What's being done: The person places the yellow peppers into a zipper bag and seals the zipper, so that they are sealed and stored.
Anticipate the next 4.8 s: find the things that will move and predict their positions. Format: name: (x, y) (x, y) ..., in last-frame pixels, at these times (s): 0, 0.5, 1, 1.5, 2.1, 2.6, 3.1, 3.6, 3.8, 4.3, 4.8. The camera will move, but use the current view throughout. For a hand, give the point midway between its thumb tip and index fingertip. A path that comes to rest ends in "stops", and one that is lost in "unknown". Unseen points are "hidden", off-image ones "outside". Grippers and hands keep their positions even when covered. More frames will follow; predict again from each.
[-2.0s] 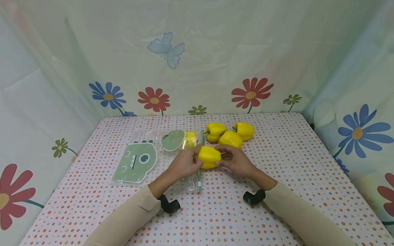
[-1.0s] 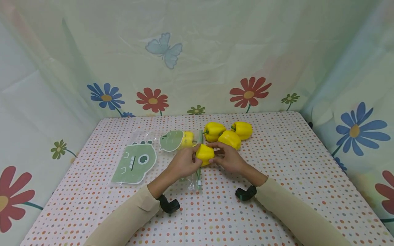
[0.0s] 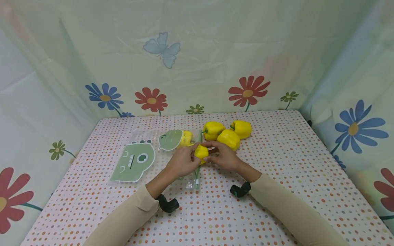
yellow bell pepper: (199, 153) (196, 152) (192, 152) (185, 152) (175, 156) (174, 156) (171, 158) stops
right hand: (212, 151) (209, 151) (206, 151) (204, 154) (201, 154) (201, 156) (199, 159) (198, 160) (201, 158) (225, 142) (242, 139)

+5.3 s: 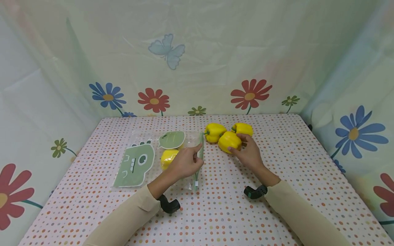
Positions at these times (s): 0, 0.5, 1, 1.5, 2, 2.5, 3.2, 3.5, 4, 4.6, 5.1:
yellow bell pepper: (230, 142) (230, 142) (230, 142) (230, 143) (225, 144) (212, 150) (206, 151) (204, 152) (204, 151) (197, 146) (195, 145)
right hand: (243, 141) (244, 142) (244, 143) (244, 143) (238, 143) (225, 149) (216, 151) (214, 152) (216, 152) (211, 147) (211, 147)

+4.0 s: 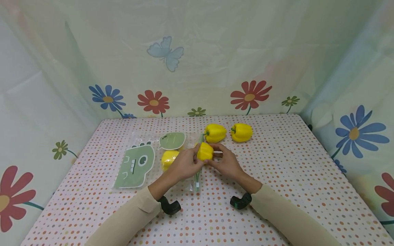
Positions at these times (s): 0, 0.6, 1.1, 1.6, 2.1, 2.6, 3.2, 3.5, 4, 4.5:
yellow bell pepper: (204, 152) (197, 147) (195, 146) (193, 144) (190, 143) (188, 143) stops
right hand: (216, 152) (211, 148) (211, 147) (210, 147) (208, 147) (207, 147) (205, 148) (205, 150) (210, 146) (246, 125)

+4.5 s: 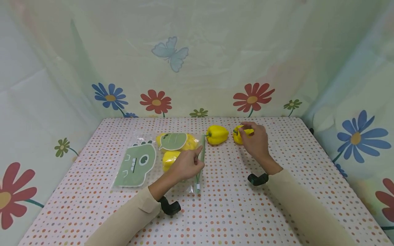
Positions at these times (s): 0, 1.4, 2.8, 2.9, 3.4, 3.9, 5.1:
yellow bell pepper: (243, 134) (245, 135) (245, 134) (245, 134) (248, 134) (241, 137) (212, 155)
right hand: (248, 127) (259, 133) (256, 132) (258, 132) (261, 131) (253, 135) (223, 153)

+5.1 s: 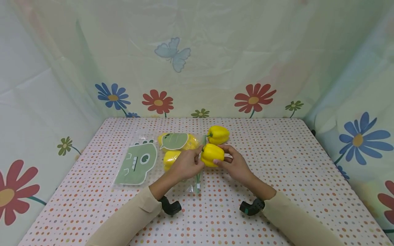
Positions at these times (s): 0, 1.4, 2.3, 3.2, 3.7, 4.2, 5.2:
yellow bell pepper: (212, 155) (204, 164) (200, 163) (187, 161) (180, 160) stops
right hand: (224, 153) (214, 161) (212, 161) (206, 161) (204, 159) (204, 159) (229, 128)

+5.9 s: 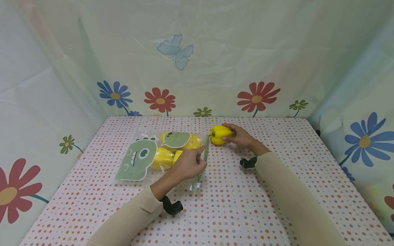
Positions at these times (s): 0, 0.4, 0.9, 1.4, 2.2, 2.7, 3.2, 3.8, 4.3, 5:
yellow bell pepper: (220, 135) (221, 136) (223, 137) (223, 138) (218, 155) (212, 156) (209, 157) (208, 158) (208, 157) (203, 157)
right hand: (231, 131) (231, 132) (230, 134) (230, 135) (224, 151) (218, 154) (215, 155) (220, 154) (219, 156) (213, 156)

